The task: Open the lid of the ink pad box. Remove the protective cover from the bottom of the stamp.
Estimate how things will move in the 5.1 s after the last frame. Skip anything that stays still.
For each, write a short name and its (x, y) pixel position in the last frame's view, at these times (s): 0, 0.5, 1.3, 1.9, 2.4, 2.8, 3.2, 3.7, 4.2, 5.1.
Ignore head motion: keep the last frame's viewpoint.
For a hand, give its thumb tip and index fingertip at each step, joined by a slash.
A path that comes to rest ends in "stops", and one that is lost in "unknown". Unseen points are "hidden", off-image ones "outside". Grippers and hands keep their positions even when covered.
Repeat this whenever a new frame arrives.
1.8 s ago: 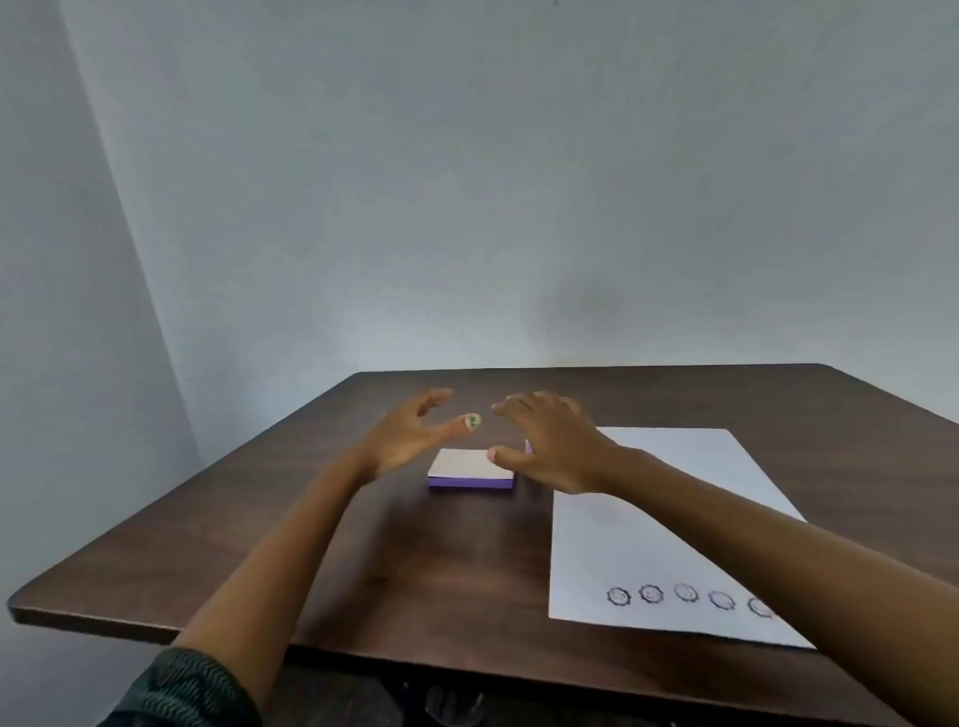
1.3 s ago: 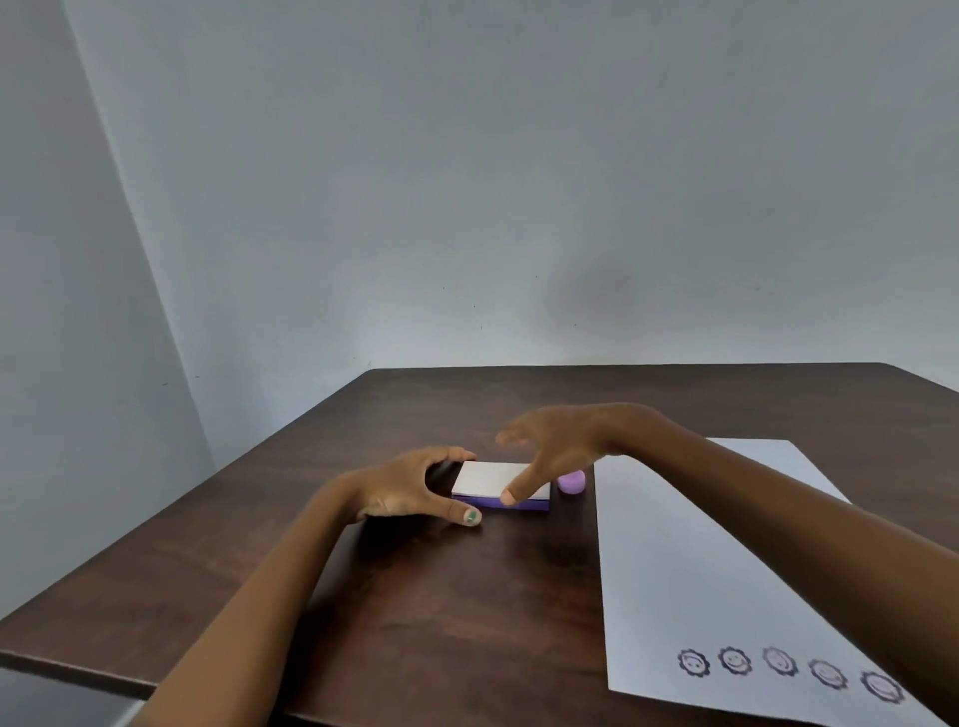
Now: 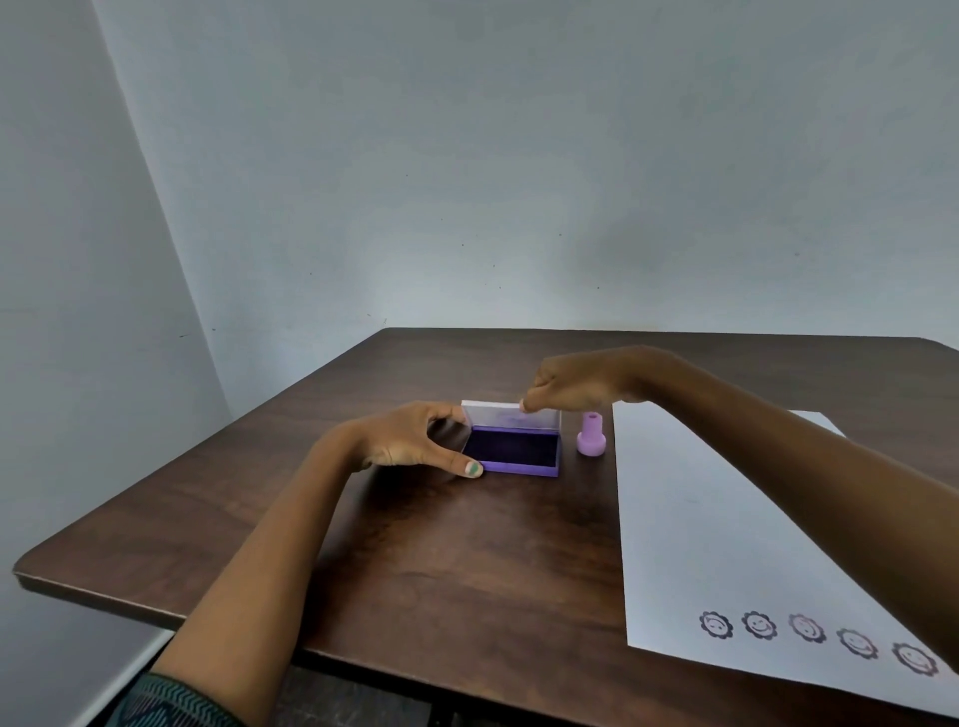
purple ink pad box with white lid: (512, 445) (514, 440) (514, 446) (552, 450) stops
small pink stamp: (590, 436) (590, 436) (590, 436) (594, 433) (676, 364) (679, 364) (675, 361) (682, 351) (682, 358) (656, 379)
round pink stamp cap with yellow smiley: hidden hidden hidden hidden hidden (662, 362) (663, 360) (642, 366) (602, 430) (597, 435)
left hand: (483, 462)/(489, 431) (482, 466)/(486, 425) (482, 467)/(488, 417) (502, 433)/(479, 391) (684, 370)/(670, 346) (660, 377)/(662, 345) (658, 370)/(662, 342) (644, 374)/(646, 364) (612, 419)/(599, 412) (503, 404)/(514, 374)
right hand: (524, 401)/(556, 409) (556, 385)/(561, 399) (539, 381)/(572, 391) (581, 433)/(572, 422) (680, 360)/(659, 360) (681, 361)/(660, 355) (675, 362)/(663, 349) (685, 357)/(672, 337) (686, 360)/(675, 340) (664, 376)/(645, 363)

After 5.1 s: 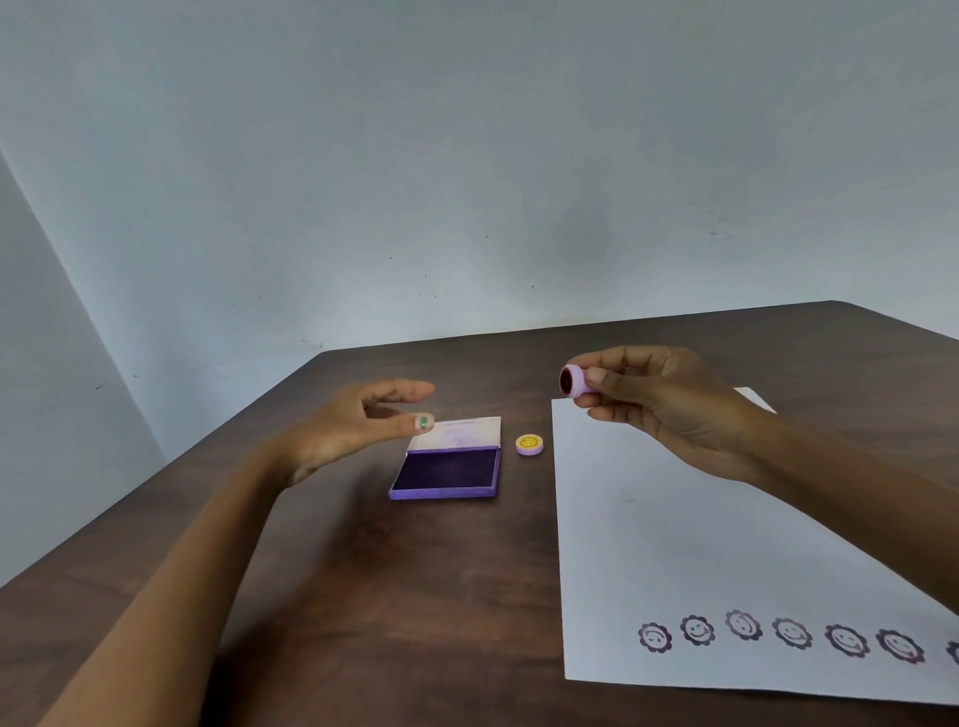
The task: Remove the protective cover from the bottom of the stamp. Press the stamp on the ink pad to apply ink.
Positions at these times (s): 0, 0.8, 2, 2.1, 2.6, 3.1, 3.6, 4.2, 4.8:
purple ink pad box with white lid: (448, 463) (438, 475) (438, 478) (439, 477) (441, 481) (440, 483) (444, 480) stops
small pink stamp: (575, 381) (423, 443) (419, 454) stops
left hand: (428, 425)/(441, 390) (401, 498)/(414, 445) stops
right hand: (587, 375)/(568, 363) (416, 438)/(403, 419) (408, 459)/(404, 441) stops

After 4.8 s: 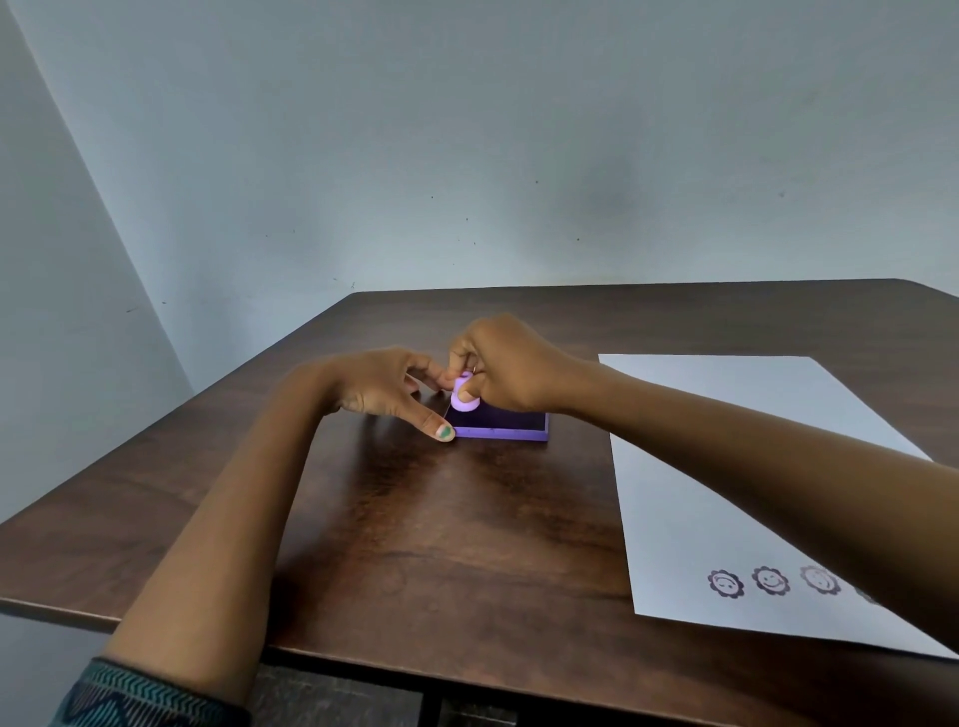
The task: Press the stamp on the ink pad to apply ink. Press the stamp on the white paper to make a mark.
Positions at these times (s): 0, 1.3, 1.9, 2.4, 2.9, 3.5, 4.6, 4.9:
purple ink pad box with white lid: (499, 420) (551, 433) stops
small pink stamp: (465, 394) (739, 454) (706, 561) (699, 571) (695, 575) (696, 574) (736, 449) (743, 438)
left hand: (453, 435)/(459, 393) (680, 549)/(669, 446) (657, 601)/(658, 468) (656, 598)/(656, 468) (660, 603)/(657, 468) (666, 607)/(657, 474) (658, 606)/(648, 466) (661, 585)/(646, 455)
right hand: (461, 393)/(455, 384) (771, 458)/(727, 422) (690, 568)/(663, 526) (682, 578)/(652, 541) (676, 593)/(648, 546) (677, 591)/(653, 547) (771, 451)/(729, 422) (792, 448)/(740, 423)

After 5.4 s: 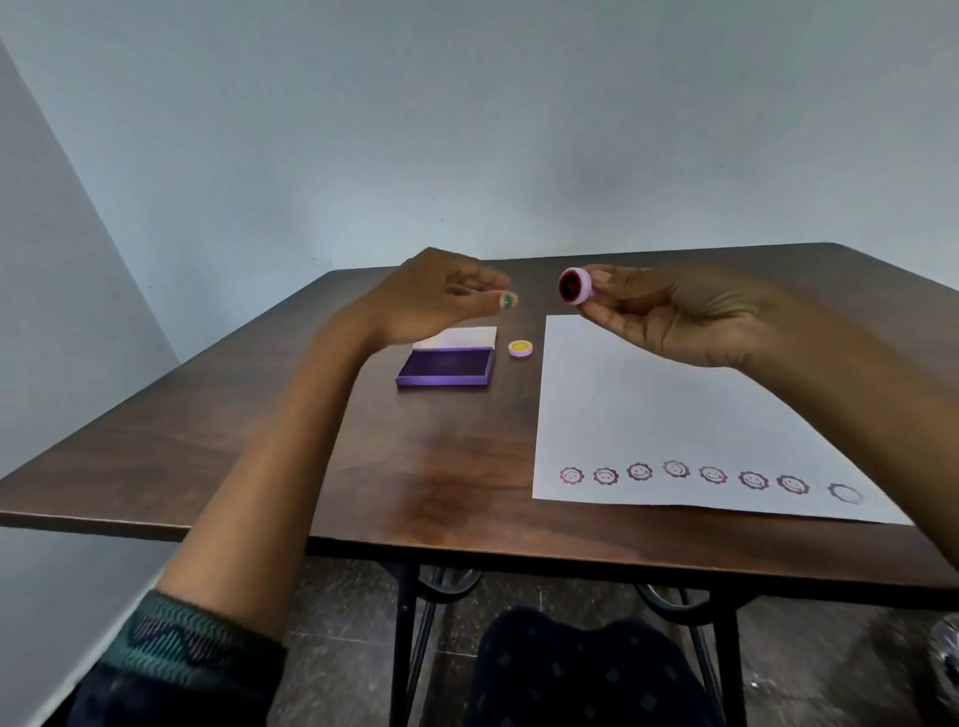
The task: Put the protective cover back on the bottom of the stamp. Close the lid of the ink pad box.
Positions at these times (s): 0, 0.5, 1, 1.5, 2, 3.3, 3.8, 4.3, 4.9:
small pink stamp: (577, 285) (575, 284) (579, 283) (585, 270) (583, 273) (585, 275) (524, 304) (519, 330) (515, 331)
round pink stamp cap with yellow smiley: (520, 348) (528, 321) (536, 294) (545, 267) (566, 277) (570, 278) hidden hidden hidden
left hand: (511, 301)/(513, 284) (537, 348)/(523, 345) (533, 336)/(528, 338) (541, 268)/(552, 253) (559, 281)/(570, 262) (570, 285)/(573, 257) (483, 260)/(490, 257) (488, 286)/(494, 285) (469, 279)/(471, 291)
right hand: (596, 281)/(581, 273) (589, 284)/(575, 276) (593, 281)/(581, 273) (596, 268)/(582, 260) (595, 274)/(593, 262) (590, 275)/(596, 258) (526, 303)/(537, 283) (518, 329)/(520, 313) (504, 294)/(518, 284)

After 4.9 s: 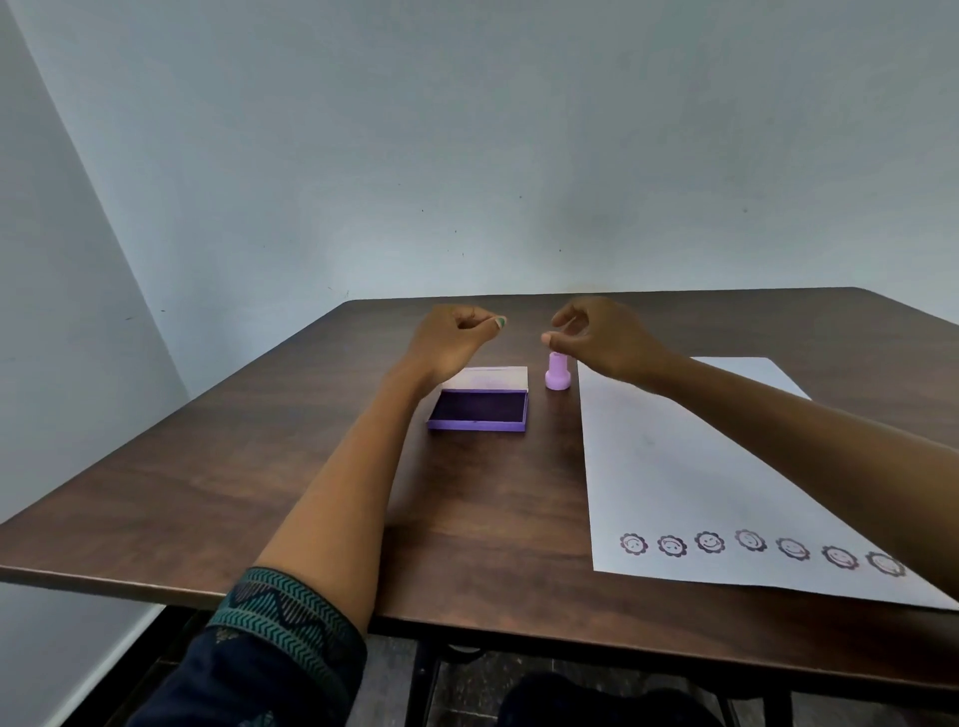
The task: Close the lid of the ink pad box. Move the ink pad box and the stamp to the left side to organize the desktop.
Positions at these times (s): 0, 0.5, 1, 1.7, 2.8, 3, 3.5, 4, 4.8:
left hand: (503, 319)/(503, 331) (452, 360)/(449, 370) (445, 356)/(451, 362) (448, 345)/(448, 346) (462, 420)/(474, 376) (461, 426)/(475, 388) (466, 418)/(476, 376) (521, 356)/(518, 315) (530, 328)/(515, 303)
right hand: (539, 335)/(552, 325) (514, 359)/(530, 357) (521, 352)/(518, 354) (515, 322)/(507, 327) (498, 391)/(502, 373) (498, 423)/(499, 388) (500, 416)/(500, 379) (538, 340)/(535, 313) (563, 293)/(561, 282)

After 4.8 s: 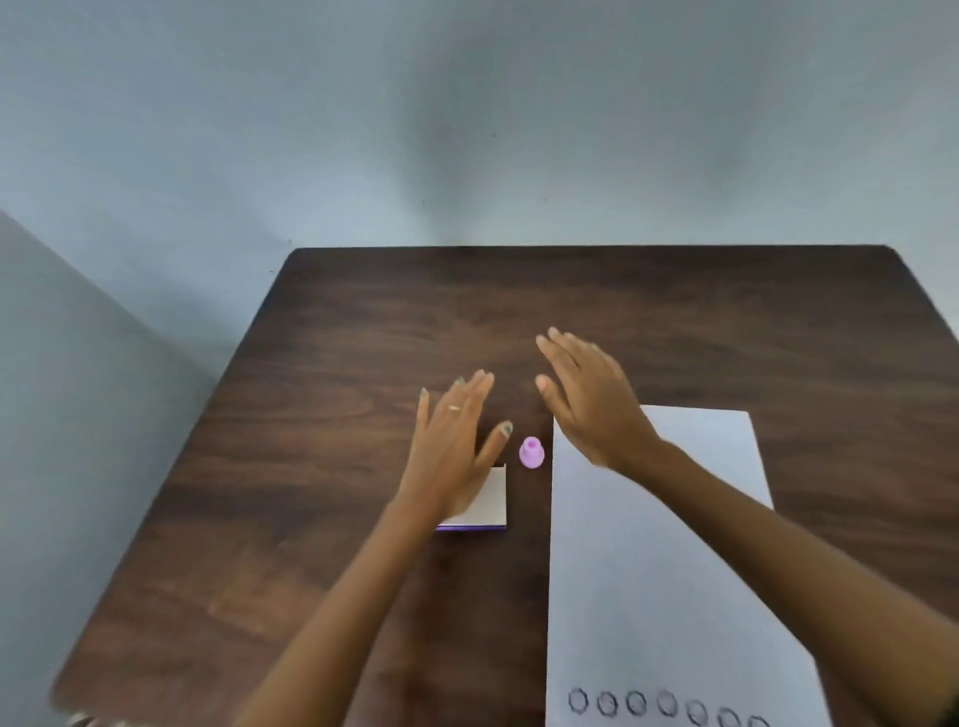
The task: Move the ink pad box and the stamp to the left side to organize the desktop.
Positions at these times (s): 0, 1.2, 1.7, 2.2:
purple ink pad box with white lid: (479, 499) (468, 471) stops
left hand: (504, 421)/(488, 369) (480, 496)/(485, 445) (533, 547)/(542, 501) (568, 603)/(563, 520)
right hand: (541, 377)/(540, 338) (521, 451)/(517, 454) (617, 487)/(646, 418) (632, 568)/(658, 437)

